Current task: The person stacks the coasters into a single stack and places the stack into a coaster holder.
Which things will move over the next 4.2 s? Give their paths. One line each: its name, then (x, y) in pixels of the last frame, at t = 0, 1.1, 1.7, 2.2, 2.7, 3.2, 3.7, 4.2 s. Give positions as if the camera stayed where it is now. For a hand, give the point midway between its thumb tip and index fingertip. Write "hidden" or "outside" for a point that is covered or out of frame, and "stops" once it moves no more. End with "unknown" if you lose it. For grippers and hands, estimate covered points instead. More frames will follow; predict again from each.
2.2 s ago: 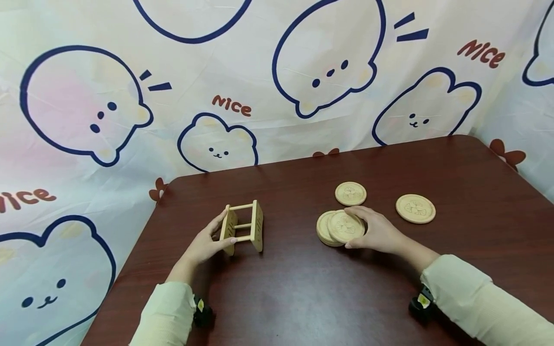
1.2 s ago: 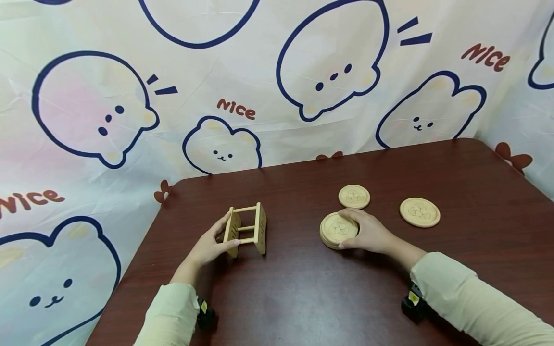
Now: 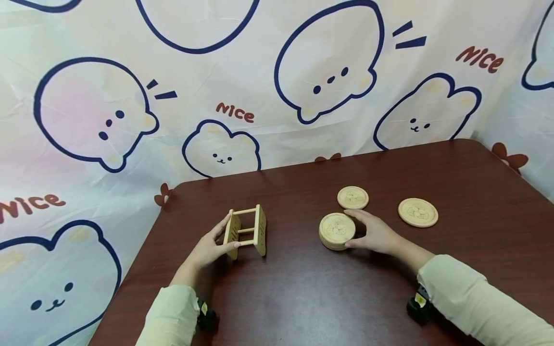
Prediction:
right hand: (338, 226) (370, 221) (389, 215) (402, 210) (410, 206) (411, 208) unknown

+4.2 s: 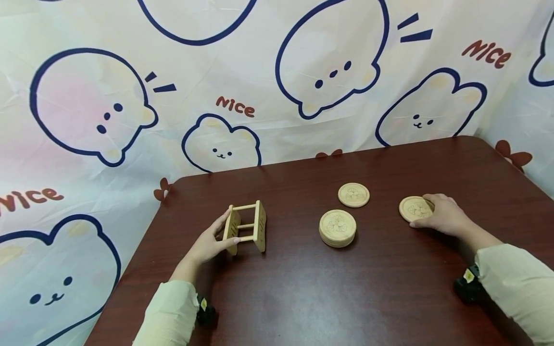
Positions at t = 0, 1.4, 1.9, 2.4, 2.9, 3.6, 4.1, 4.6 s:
round wooden coaster: (417, 210) (390, 208) (372, 211) (360, 213) (351, 217) (342, 220) (339, 222) (338, 222)
right hand: (410, 209) (383, 207) (364, 211) (353, 213) (344, 216) (336, 219) (333, 221) (331, 221)

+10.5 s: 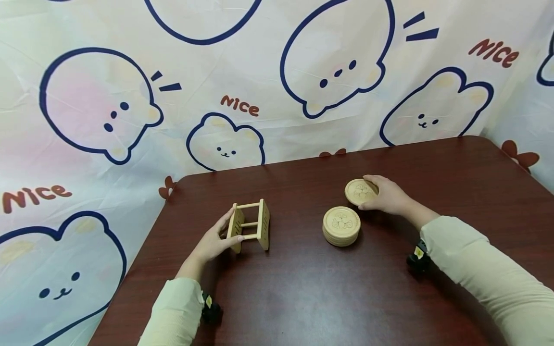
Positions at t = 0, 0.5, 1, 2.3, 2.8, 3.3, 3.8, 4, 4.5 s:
round wooden coaster: (362, 192) (360, 197) (353, 207) (343, 219) stops
right hand: (357, 191) (354, 194) (346, 205) (336, 218) (335, 218) (337, 212) (347, 209) (348, 212) (346, 217)

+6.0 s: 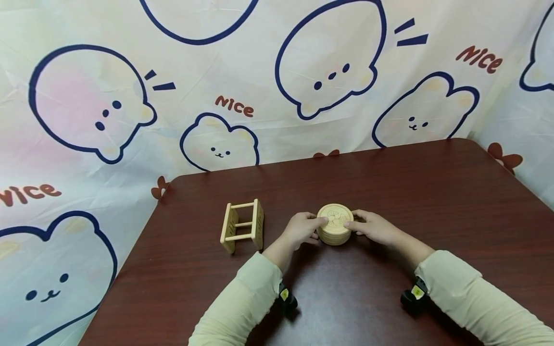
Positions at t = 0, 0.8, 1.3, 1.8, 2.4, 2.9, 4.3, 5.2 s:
stack of wooden coasters: (335, 224) (334, 224) (332, 223) (331, 223) (331, 223) (328, 222) (323, 223) (305, 214)
left hand: (318, 218) (318, 219) (316, 218) (317, 213) (317, 212) (312, 213) (304, 215) (286, 207)
right hand: (340, 219) (342, 220) (343, 222) (340, 223) (336, 224) (333, 222) (323, 223) (305, 213)

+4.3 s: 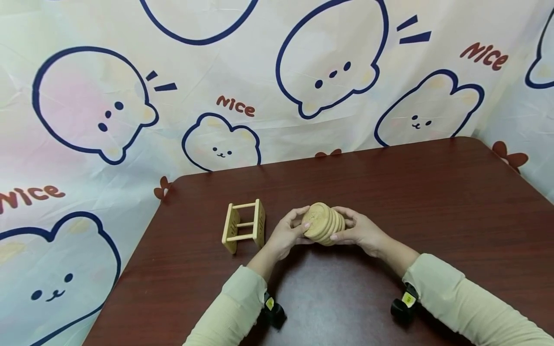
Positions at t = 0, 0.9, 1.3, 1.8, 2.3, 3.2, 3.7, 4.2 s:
stack of wooden coasters: (324, 224) (306, 215) (293, 215) (275, 209) (261, 206) (243, 206) (241, 209) (241, 213)
left hand: (306, 215) (287, 207) (273, 207) (258, 202) (244, 198) unknown
right hand: (324, 223) (306, 213) (293, 211) (275, 205) (259, 201) (240, 199) (238, 204) (238, 208)

